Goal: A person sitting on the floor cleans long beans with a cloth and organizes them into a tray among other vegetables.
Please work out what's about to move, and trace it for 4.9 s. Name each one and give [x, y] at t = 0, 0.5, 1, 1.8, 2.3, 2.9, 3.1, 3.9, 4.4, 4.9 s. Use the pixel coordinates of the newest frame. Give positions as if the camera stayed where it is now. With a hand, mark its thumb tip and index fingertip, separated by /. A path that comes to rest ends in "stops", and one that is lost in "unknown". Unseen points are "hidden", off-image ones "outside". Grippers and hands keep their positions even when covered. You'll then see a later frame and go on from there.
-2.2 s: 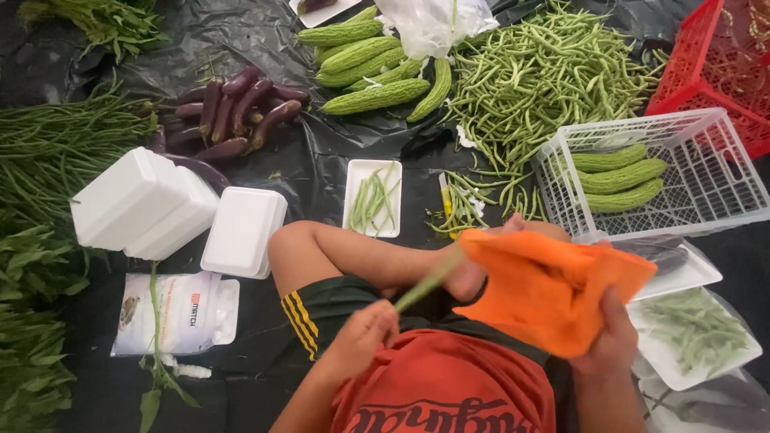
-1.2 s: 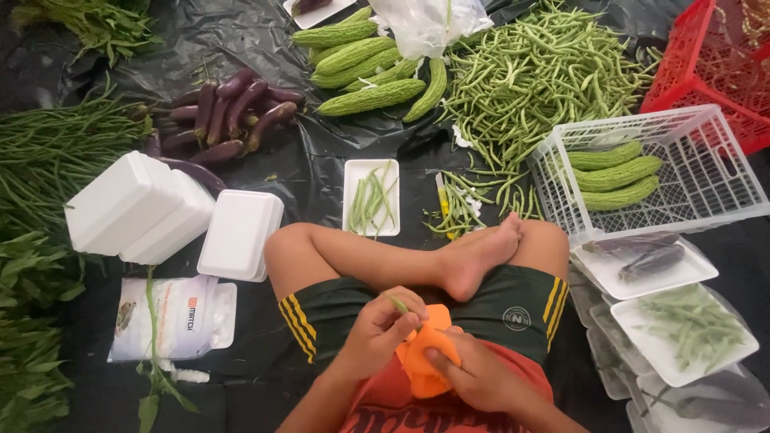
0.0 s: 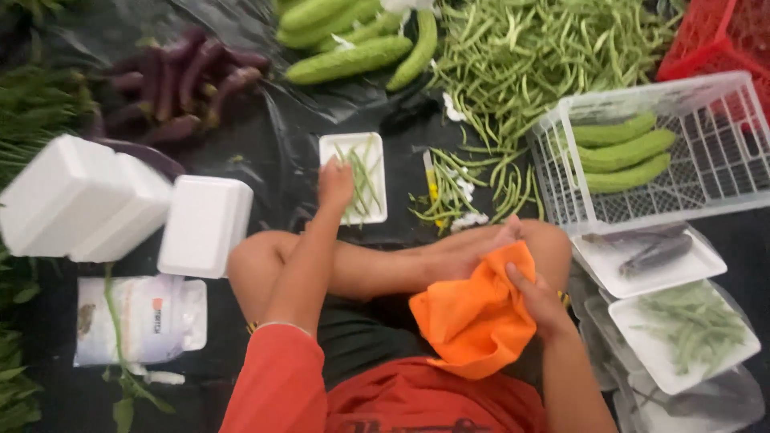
orange cloth: [478, 313] [471, 317] [470, 313] [485, 311] [509, 321] [417, 321] [435, 348] [555, 318] [440, 335] [490, 332]
green bean: hidden hidden hidden [346, 241] [354, 250] [466, 296] [466, 302] [383, 310] [479, 300] [417, 343]
left hand: [346, 162]/[335, 156] [403, 193]/[398, 195] [449, 179]/[448, 173] [330, 256]/[346, 253] [341, 274]/[351, 260] [418, 375]/[424, 357] [412, 389]/[428, 367] [342, 340]/[352, 353] [407, 362]/[405, 377] [375, 359]/[377, 367]
right hand: [507, 267]/[502, 271] [518, 265]/[497, 262] [519, 267]/[498, 263] [536, 261]/[517, 259] [570, 290]/[535, 280] [417, 405]/[390, 378] [421, 401]/[407, 374] [602, 332]/[608, 301] [475, 324]/[453, 321] [572, 300]/[552, 294]

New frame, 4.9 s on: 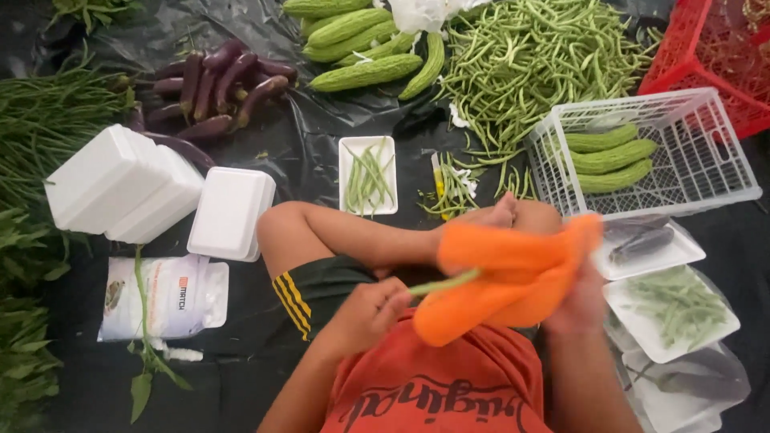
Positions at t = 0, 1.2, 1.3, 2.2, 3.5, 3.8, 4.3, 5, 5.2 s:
orange cloth: [505, 277] [433, 304] [433, 303] [452, 306] [424, 305] [467, 291] [471, 289] [459, 287] [460, 286]
green bean: [440, 285] [417, 275] [415, 275] [351, 259] [309, 277] [359, 231] [369, 159] hidden hidden
left hand: [402, 300]/[402, 309] [427, 285]/[431, 280] [423, 285]/[428, 280] [285, 240]/[302, 238] [272, 229]/[291, 220] [351, 192]/[367, 197] [382, 161]/[354, 148] [436, 198]/[432, 192] [435, 198]/[428, 199]
right hand: [578, 242]/[561, 236] [439, 315]/[427, 280] [444, 315]/[428, 281] [470, 303]/[459, 285] [454, 309]/[440, 294] [491, 268]/[485, 260] [496, 262]/[495, 258] [477, 256]/[479, 251] [475, 255]/[476, 250]

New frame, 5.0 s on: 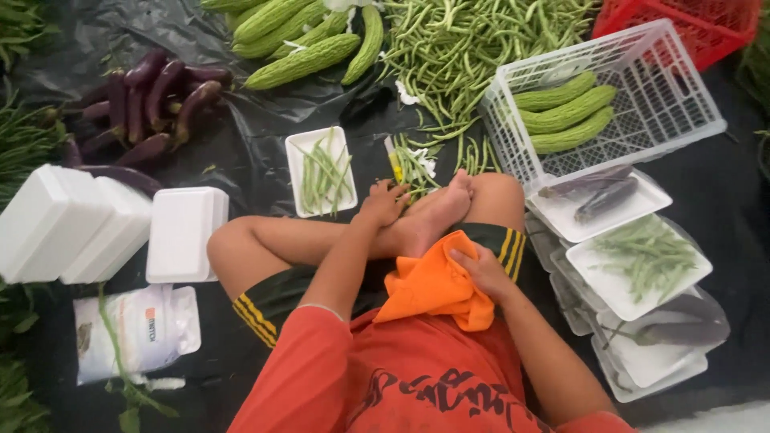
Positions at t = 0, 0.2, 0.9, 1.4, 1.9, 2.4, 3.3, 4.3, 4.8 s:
orange cloth: [433, 286] [434, 285] [437, 284] [456, 281] [453, 279] [452, 278] [406, 281] [468, 266] [413, 273]
curved green bean: hidden hidden [374, 185] [356, 246] [378, 248] [375, 243] [413, 237] [297, 256] [469, 272]
left hand: [406, 194]/[403, 188] [404, 195]/[399, 196] [370, 198]/[370, 194] [340, 279]/[339, 273] [371, 280]/[379, 268] [370, 271]/[375, 272] [399, 307]/[411, 281] [292, 275]/[320, 269] [417, 300]/[421, 305]
right hand: [446, 253]/[451, 246] [444, 252]/[448, 245] [455, 253]/[458, 249] [475, 247]/[481, 245] [476, 247]/[480, 245] [473, 247]/[477, 245] [412, 323]/[388, 303] [528, 239]/[503, 229] [453, 249]/[438, 252]

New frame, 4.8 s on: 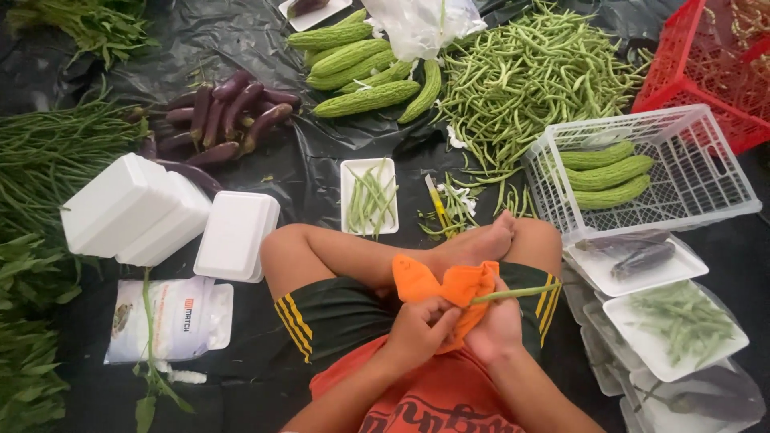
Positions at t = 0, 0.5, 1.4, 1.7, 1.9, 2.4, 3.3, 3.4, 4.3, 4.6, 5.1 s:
orange cloth: [450, 292] [495, 272] [445, 274] [453, 288] [463, 287] [500, 292] [442, 289] [450, 290] [465, 290] [453, 300] [427, 306]
curved green bean: [508, 293] [446, 288] [429, 245] [469, 283] [459, 317] [399, 241] [500, 285] [488, 290] [426, 252] [484, 273] [421, 287]
left hand: [455, 315]/[458, 322] [404, 305]/[409, 308] [436, 325]/[432, 321] [441, 331]/[443, 331] [442, 337]/[440, 338] [376, 283]/[387, 291] [442, 316]/[436, 328] [443, 321]/[438, 329] [413, 290]/[419, 303] [435, 320]/[436, 322] [416, 302]/[423, 309]
right hand: [490, 274]/[476, 274] [580, 259]/[566, 250] [440, 299]/[435, 289] [472, 291]/[476, 283] [490, 285]/[498, 281] [545, 285]/[538, 269] [483, 290]/[469, 289] [495, 283]/[481, 280] [471, 292]/[450, 290] [461, 288]/[449, 292] [420, 332]/[421, 341]

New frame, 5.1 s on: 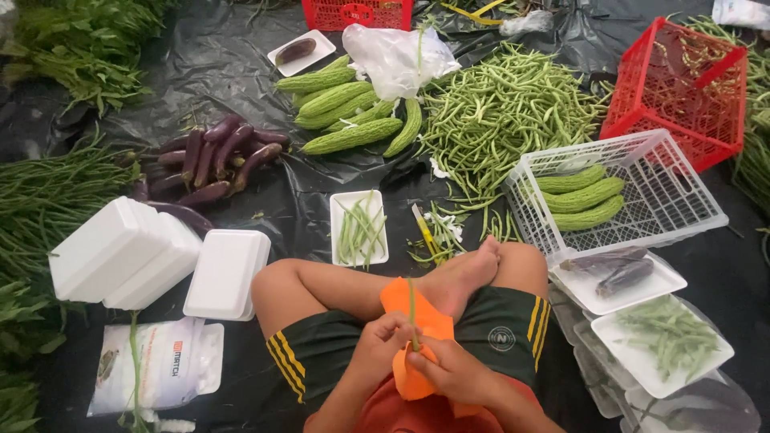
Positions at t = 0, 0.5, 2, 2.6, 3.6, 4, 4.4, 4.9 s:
orange cloth: [419, 331] [436, 345] [462, 321] [474, 314] [440, 345] [439, 348] [445, 344] [435, 344]
curved green bean: [413, 313] [345, 273] hidden hidden hidden hidden hidden hidden
green bean: hidden hidden hidden [384, 240] [476, 324] [436, 374] [449, 331] [458, 320]
left hand: [408, 328]/[416, 335] [335, 260]/[345, 264] [433, 232]/[437, 229] [384, 245]/[386, 246] [442, 386]/[442, 384] [419, 389]/[419, 389] [425, 364]/[429, 365] [437, 358]/[429, 374]
right hand: [413, 359]/[415, 368] [456, 342]/[445, 337] [512, 257]/[495, 258] [524, 263]/[504, 263] [459, 344]/[451, 335] [459, 341]/[451, 333] [490, 337]/[460, 333] [453, 355]/[441, 350]

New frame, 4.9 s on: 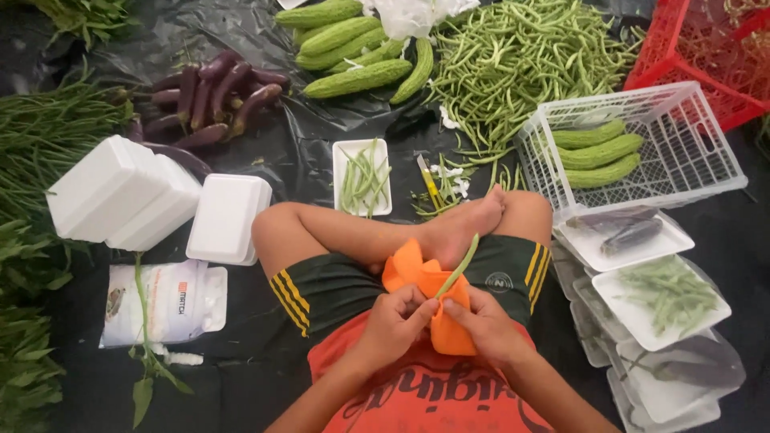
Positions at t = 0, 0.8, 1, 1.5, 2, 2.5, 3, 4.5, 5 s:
orange cloth: [433, 295] [436, 307] [433, 304] [437, 300] [443, 305] [467, 293] [431, 308] [430, 311] [442, 300]
green bean: [457, 272] [461, 269] [465, 277] [483, 282] [496, 288] [447, 322] [461, 275] [438, 256] [474, 253]
left hand: [434, 306]/[426, 320] [437, 302]/[417, 340] [425, 316]/[417, 339] [421, 330]/[413, 357] [435, 320]/[430, 350] [423, 328]/[420, 362] [421, 314]/[423, 345] [421, 314]/[424, 333] [437, 314]/[441, 342]
right hand: [450, 305]/[439, 301] [446, 303]/[444, 318] [440, 313]/[437, 313] [458, 304]/[457, 298] [467, 306]/[464, 308] [498, 292]/[491, 288] [434, 319]/[423, 312] [441, 309]/[419, 298] [462, 288]/[448, 279]

